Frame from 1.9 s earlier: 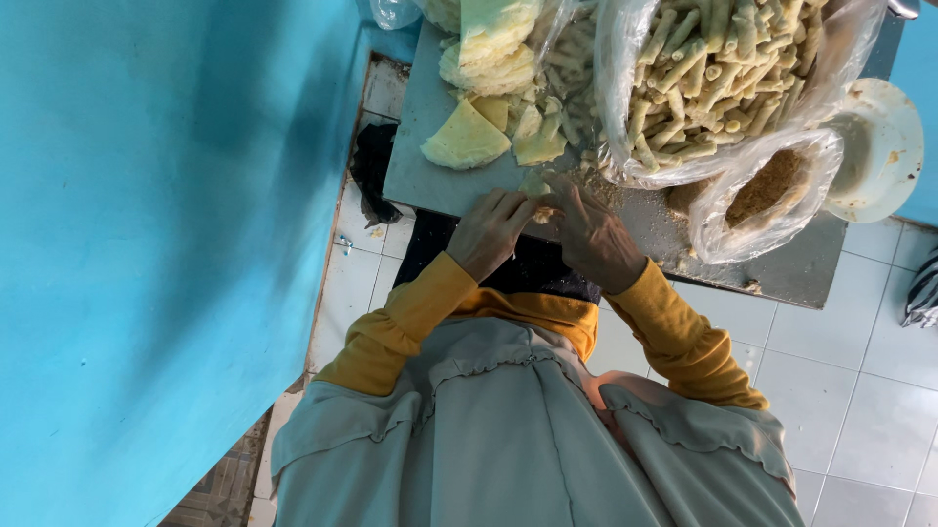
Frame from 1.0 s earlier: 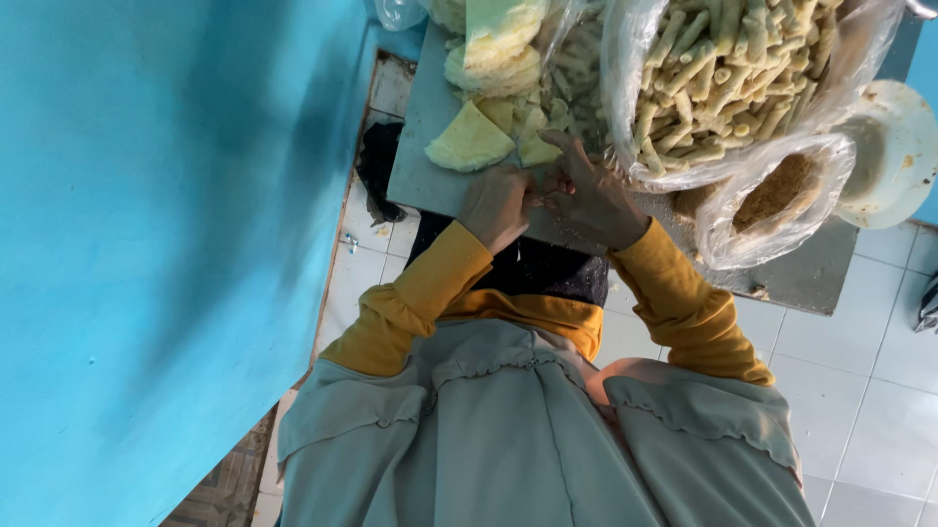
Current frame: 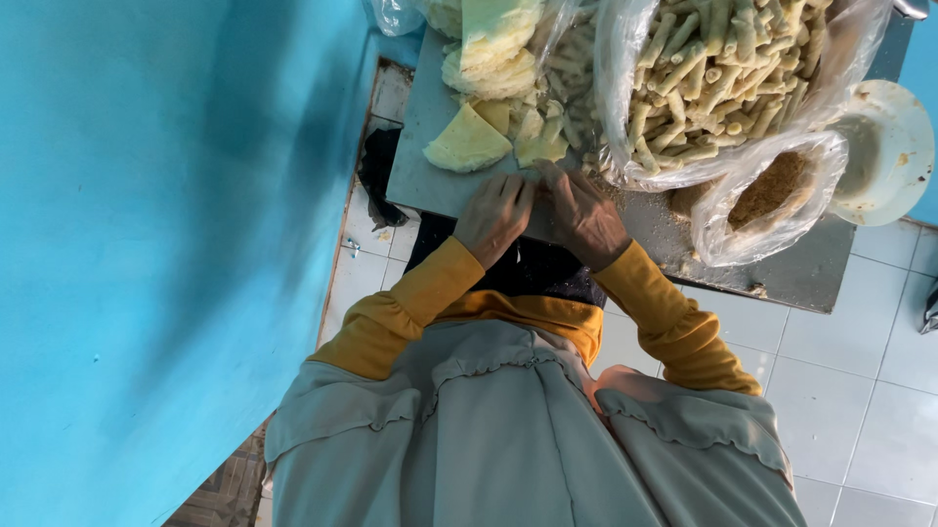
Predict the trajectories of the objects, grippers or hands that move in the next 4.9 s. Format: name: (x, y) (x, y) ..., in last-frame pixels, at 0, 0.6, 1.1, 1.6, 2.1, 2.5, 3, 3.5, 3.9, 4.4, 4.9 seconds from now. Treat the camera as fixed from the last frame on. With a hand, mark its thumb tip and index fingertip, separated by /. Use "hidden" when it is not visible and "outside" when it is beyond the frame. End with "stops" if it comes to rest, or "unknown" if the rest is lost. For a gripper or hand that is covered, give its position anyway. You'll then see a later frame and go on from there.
pale yellow pastry wrapper: hidden hidden hidden (480, 139) (472, 131) (557, 108) (545, 220) (543, 220) (535, 217) (542, 197) (536, 209)
left hand: (519, 204)/(524, 188) (545, 218)/(531, 165) (522, 192)/(514, 144) (454, 155)/(451, 123) (482, 163)/(451, 124) (477, 148)/(453, 109) (520, 240)/(525, 230) (510, 239)/(523, 228) (514, 234)/(518, 224) (513, 203)/(522, 195) (510, 230)/(514, 215)
right hand: (546, 198)/(546, 162) (550, 217)/(550, 170) (550, 190)/(552, 142) (709, 73)/(700, 41) (495, 137)/(492, 88) (605, 123)/(626, 82) (587, 216)/(563, 186) (563, 219)/(547, 185) (559, 246)/(548, 225) (581, 215)/(577, 203) (729, 209)/(755, 164)

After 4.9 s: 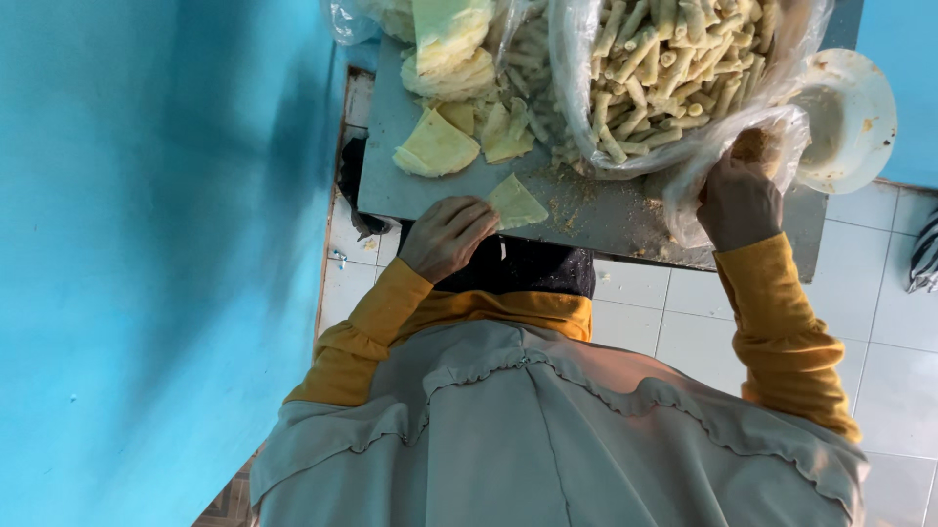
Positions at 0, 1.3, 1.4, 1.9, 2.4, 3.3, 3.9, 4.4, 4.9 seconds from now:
left hand: (491, 228)/(493, 214) (484, 232)/(492, 225) (480, 230)/(492, 222) (505, 240)/(509, 218) (504, 235)/(510, 217) (513, 235)/(512, 218) (506, 222)/(510, 206) (510, 199)/(504, 192) (499, 199)/(503, 189)
right hand: (705, 188)/(727, 141) (563, 213)/(558, 184) (560, 210)/(556, 183) (552, 210)/(552, 175) (548, 220)/(547, 176) (543, 217)/(540, 180) (524, 201)/(512, 154) (529, 193)/(521, 135) (531, 191)/(529, 135)

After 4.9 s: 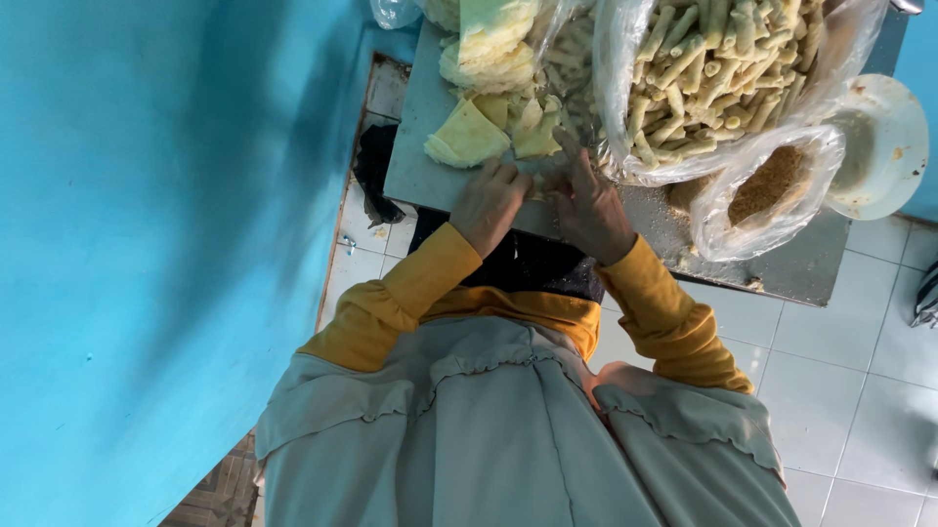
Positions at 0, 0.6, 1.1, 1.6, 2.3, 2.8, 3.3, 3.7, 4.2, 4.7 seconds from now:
pale yellow pastry wrapper: (538, 190) (537, 212) (527, 193) hidden hidden hidden hidden hidden hidden hidden
pale yellow pastry wrapper: hidden hidden (472, 132) (472, 132) (599, 109) (534, 196) (529, 194) (533, 195) (537, 205) (534, 208)
white bowl: (866, 146) (866, 146) (866, 146) (866, 146) (866, 146) (866, 146) (866, 146) (872, 170) stops
left hand: (519, 197)/(523, 187) (521, 235)/(520, 211) (488, 187)/(484, 150) (439, 161)/(432, 130) (470, 172)/(476, 149) (517, 237)/(516, 223) (514, 232)/(509, 222) (515, 235)/(517, 216) (520, 235)/(516, 224) (511, 236)/(512, 222)
right hand: (553, 192)/(556, 135) (557, 227)/(553, 187) (553, 199)/(547, 160) (508, 161)/(507, 138) (601, 129)/(625, 102) (716, 236)/(722, 214) (851, 203)/(829, 158) (887, 174)/(881, 173) (572, 200)/(536, 178) (559, 210)/(543, 181)

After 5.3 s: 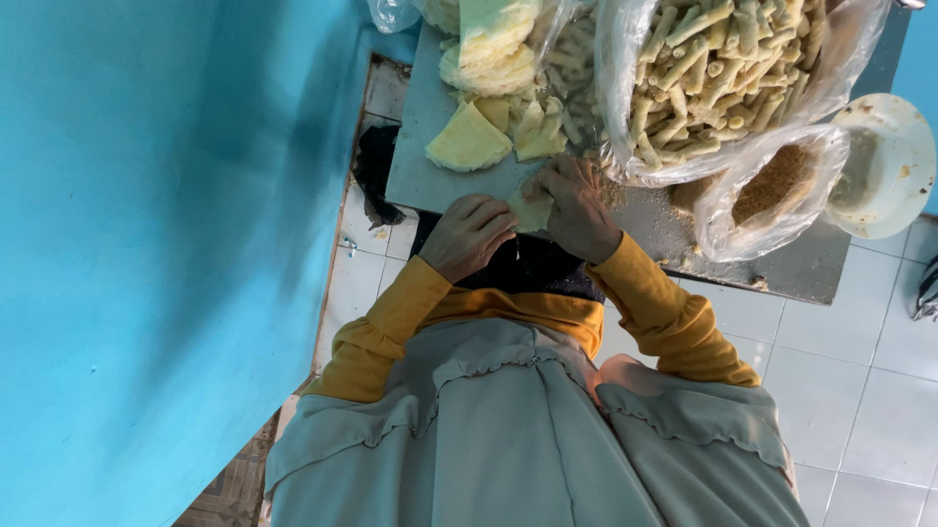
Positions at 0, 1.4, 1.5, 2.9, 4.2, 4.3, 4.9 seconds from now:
left hand: (511, 237)/(513, 220) (507, 236)/(504, 220) (505, 233)/(502, 217) (515, 224)/(516, 210) (517, 223)/(522, 206) (518, 214)/(520, 203) (518, 210)/(519, 200)
right hand: (544, 197)/(531, 189) (739, 188)/(758, 165) (733, 184)/(763, 160) (567, 218)/(565, 180) (540, 221)/(538, 175) (543, 210)/(539, 163) (543, 210)/(545, 163)

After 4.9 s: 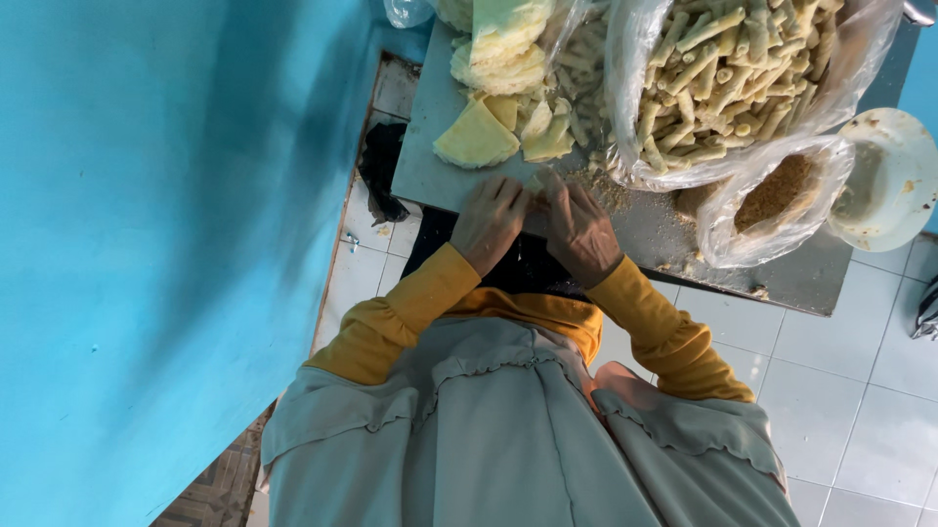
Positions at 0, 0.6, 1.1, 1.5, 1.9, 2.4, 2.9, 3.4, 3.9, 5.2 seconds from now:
pale yellow pastry wrapper: hidden hidden hidden (485, 135) (478, 130) (478, 129) (561, 92) (540, 208) (545, 211) (536, 211)
left hand: (522, 211)/(524, 201) (525, 233)/(527, 199) (499, 183)/(487, 140) (473, 165)/(456, 128) (479, 157)/(446, 120) (467, 152)/(444, 116) (483, 144)/(449, 106) (524, 238)/(522, 220) (526, 238)/(524, 221) (518, 234)/(516, 220)
right hand: (546, 212)/(550, 165) (555, 217)/(549, 177) (556, 194)/(553, 143) (727, 90)/(741, 29) (499, 148)/(490, 110) (500, 153)/(492, 94) (581, 103)/(604, 51) (594, 211)/(566, 188) (576, 208)/(556, 172) (774, 217)/(779, 196)

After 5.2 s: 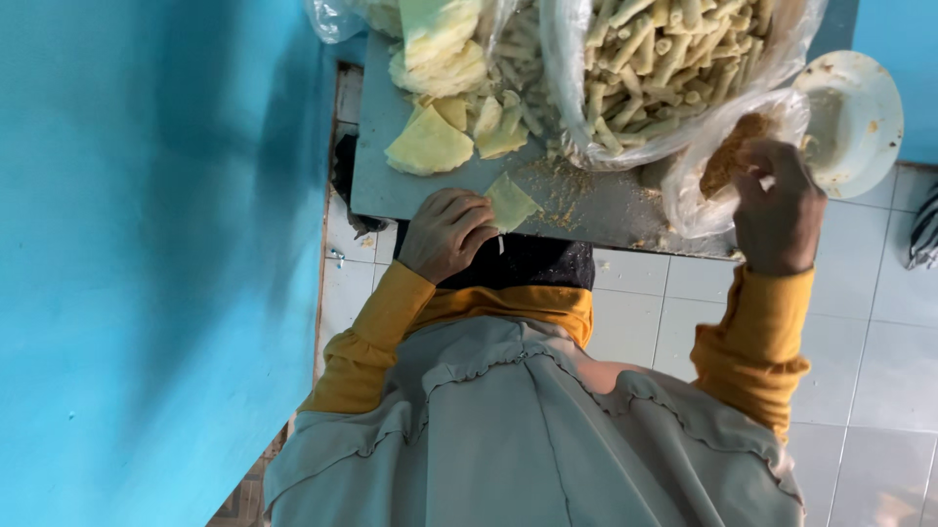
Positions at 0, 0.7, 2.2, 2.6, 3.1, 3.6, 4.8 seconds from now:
pale yellow pastry wrapper: (509, 203) (513, 205) (513, 198) (513, 199) (512, 193) (511, 190) (509, 181)
left hand: (494, 229)/(489, 216) (490, 228)/(484, 215) (494, 229)/(498, 213) (498, 233)/(504, 213) (498, 217)/(502, 206) (502, 215)/(504, 203) (496, 205)/(498, 188)
right hand: (745, 175)/(746, 153) (739, 153)/(784, 127) (541, 224)/(529, 205) (542, 216)/(541, 197) (523, 216)/(521, 174) (524, 213)/(518, 169) (519, 192)/(523, 150)

